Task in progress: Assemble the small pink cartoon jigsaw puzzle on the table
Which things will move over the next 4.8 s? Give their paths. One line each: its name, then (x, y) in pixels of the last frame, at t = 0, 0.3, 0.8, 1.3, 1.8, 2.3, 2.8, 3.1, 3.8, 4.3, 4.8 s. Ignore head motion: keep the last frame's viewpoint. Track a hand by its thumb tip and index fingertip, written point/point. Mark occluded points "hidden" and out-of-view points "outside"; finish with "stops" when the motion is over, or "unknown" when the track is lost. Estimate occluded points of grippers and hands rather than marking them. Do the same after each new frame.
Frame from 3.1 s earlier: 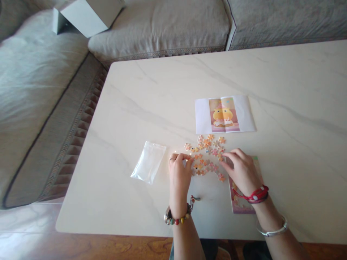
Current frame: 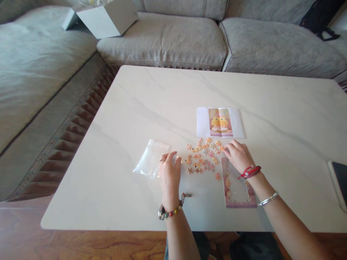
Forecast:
left hand: (178, 158)/(177, 153) (177, 162)/(176, 158) (179, 171)/(180, 165) (184, 168)/(186, 166) (184, 168)/(186, 165) (180, 167)/(182, 163) (181, 168)/(182, 165) (178, 170)/(180, 166) (180, 171)/(183, 169) (183, 167)/(186, 164) (198, 173)/(203, 168)
right hand: (226, 150)/(226, 151) (231, 150)/(230, 148) (231, 183)/(228, 179) (234, 176)/(231, 173) (230, 178)/(226, 175) (229, 179)/(225, 175) (232, 185)/(227, 180) (237, 187)/(232, 182) (226, 176)/(223, 175) (239, 163)/(234, 161) (261, 184)/(253, 180)

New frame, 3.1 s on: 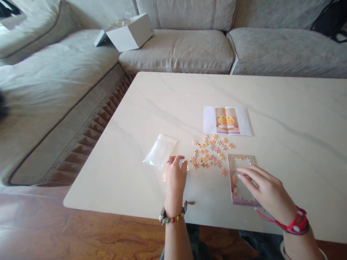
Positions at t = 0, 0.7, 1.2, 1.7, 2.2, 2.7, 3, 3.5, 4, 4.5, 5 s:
pale pink jigsaw piece: hidden hidden hidden hidden hidden hidden (206, 141) (215, 156) (235, 173) (229, 174) (215, 163)
left hand: (184, 162)/(186, 159) (186, 163)/(189, 162) (189, 158)/(192, 155) (203, 163)/(208, 158) (188, 176)/(191, 168) (193, 166)/(196, 159) (194, 167)/(197, 161) (206, 166)/(206, 159) (237, 175)/(233, 177) (229, 173)/(229, 172) (217, 169)/(215, 160)
right hand: (242, 178)/(237, 174) (232, 170)/(229, 170) (245, 157)/(240, 155) (267, 174)/(260, 171) (256, 195)/(250, 189) (225, 160)/(222, 156) (206, 146)/(206, 144) (218, 160)/(215, 158) (239, 175)/(237, 170) (241, 174)/(237, 170) (244, 169)/(239, 163)

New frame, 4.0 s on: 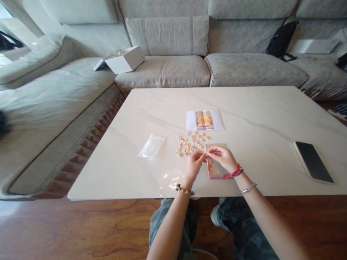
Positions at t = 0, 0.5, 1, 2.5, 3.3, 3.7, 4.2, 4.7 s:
pale pink jigsaw piece: (207, 154) (204, 156) (193, 150) (185, 141) hidden hidden hidden hidden
left hand: (207, 154)/(206, 158) (204, 156)/(204, 156) (195, 154)/(194, 148) (186, 146)/(186, 141) (178, 145)/(180, 143) (167, 147)/(168, 145) (180, 148)/(182, 146) (183, 154)/(185, 152)
right hand: (209, 154)/(209, 152) (213, 155)/(211, 154) (216, 153)/(213, 150) (202, 153)/(200, 155) (208, 148)/(205, 150) (220, 144)/(218, 145) (223, 147)/(220, 147) (219, 151)/(216, 152)

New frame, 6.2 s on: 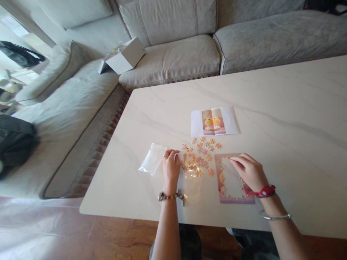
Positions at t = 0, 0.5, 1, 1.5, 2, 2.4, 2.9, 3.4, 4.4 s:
left hand: (176, 156)/(180, 153) (188, 155)/(192, 153) (179, 155)/(182, 152) (177, 157)/(180, 155) (178, 163)/(179, 161) (179, 164)/(180, 162) (180, 162)/(180, 161) (179, 156)/(180, 156) (183, 155)/(184, 154)
right hand: (234, 162)/(231, 162) (231, 162)/(228, 162) (232, 162)/(227, 162) (232, 161)/(228, 161) (231, 162)/(227, 162) (233, 162)/(228, 161) (235, 160)/(232, 160) (240, 157)/(237, 157) (244, 157)/(242, 157)

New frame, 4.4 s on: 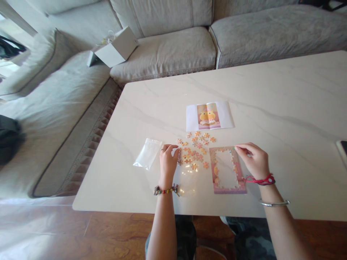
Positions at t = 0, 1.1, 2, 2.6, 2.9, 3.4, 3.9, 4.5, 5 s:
pastel jigsaw piece: (189, 135) (189, 144) (213, 146) (225, 146) (226, 151) stops
left hand: (178, 149)/(179, 148) (190, 146)/(190, 145) (211, 148)/(213, 147) (226, 149)/(227, 144) (228, 155)/(226, 151) (227, 154)/(229, 151) (229, 153)/(229, 150) (225, 151)/(228, 151) (225, 151)/(224, 147)
right hand: (237, 150)/(235, 150) (251, 147)/(249, 147) (256, 148)/(254, 148) (259, 149)/(256, 150) (259, 149)/(256, 149) (257, 150)/(254, 150) (249, 154)/(245, 156) (244, 157)/(235, 151) (239, 163)/(230, 155)

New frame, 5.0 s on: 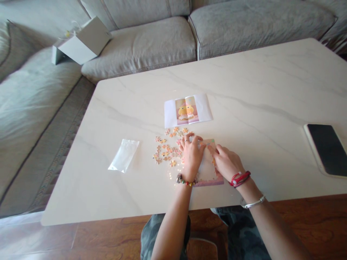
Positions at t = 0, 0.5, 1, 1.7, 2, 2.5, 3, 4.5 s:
pastel jigsaw piece: (204, 145) (205, 145) (197, 147) stops
left hand: (203, 145)/(202, 142) (204, 145)/(201, 142) (160, 146)/(160, 143) (164, 148)/(166, 146) (165, 148)/(167, 147) (179, 156)/(180, 153) (179, 156)/(180, 152) (179, 154)/(178, 155)
right hand: (217, 156)/(209, 149) (215, 155)/(207, 148) (221, 144)/(215, 138) (216, 144)/(211, 140) (219, 143)/(213, 141) (221, 142)/(215, 139) (222, 142)/(216, 140) (219, 142)/(214, 141)

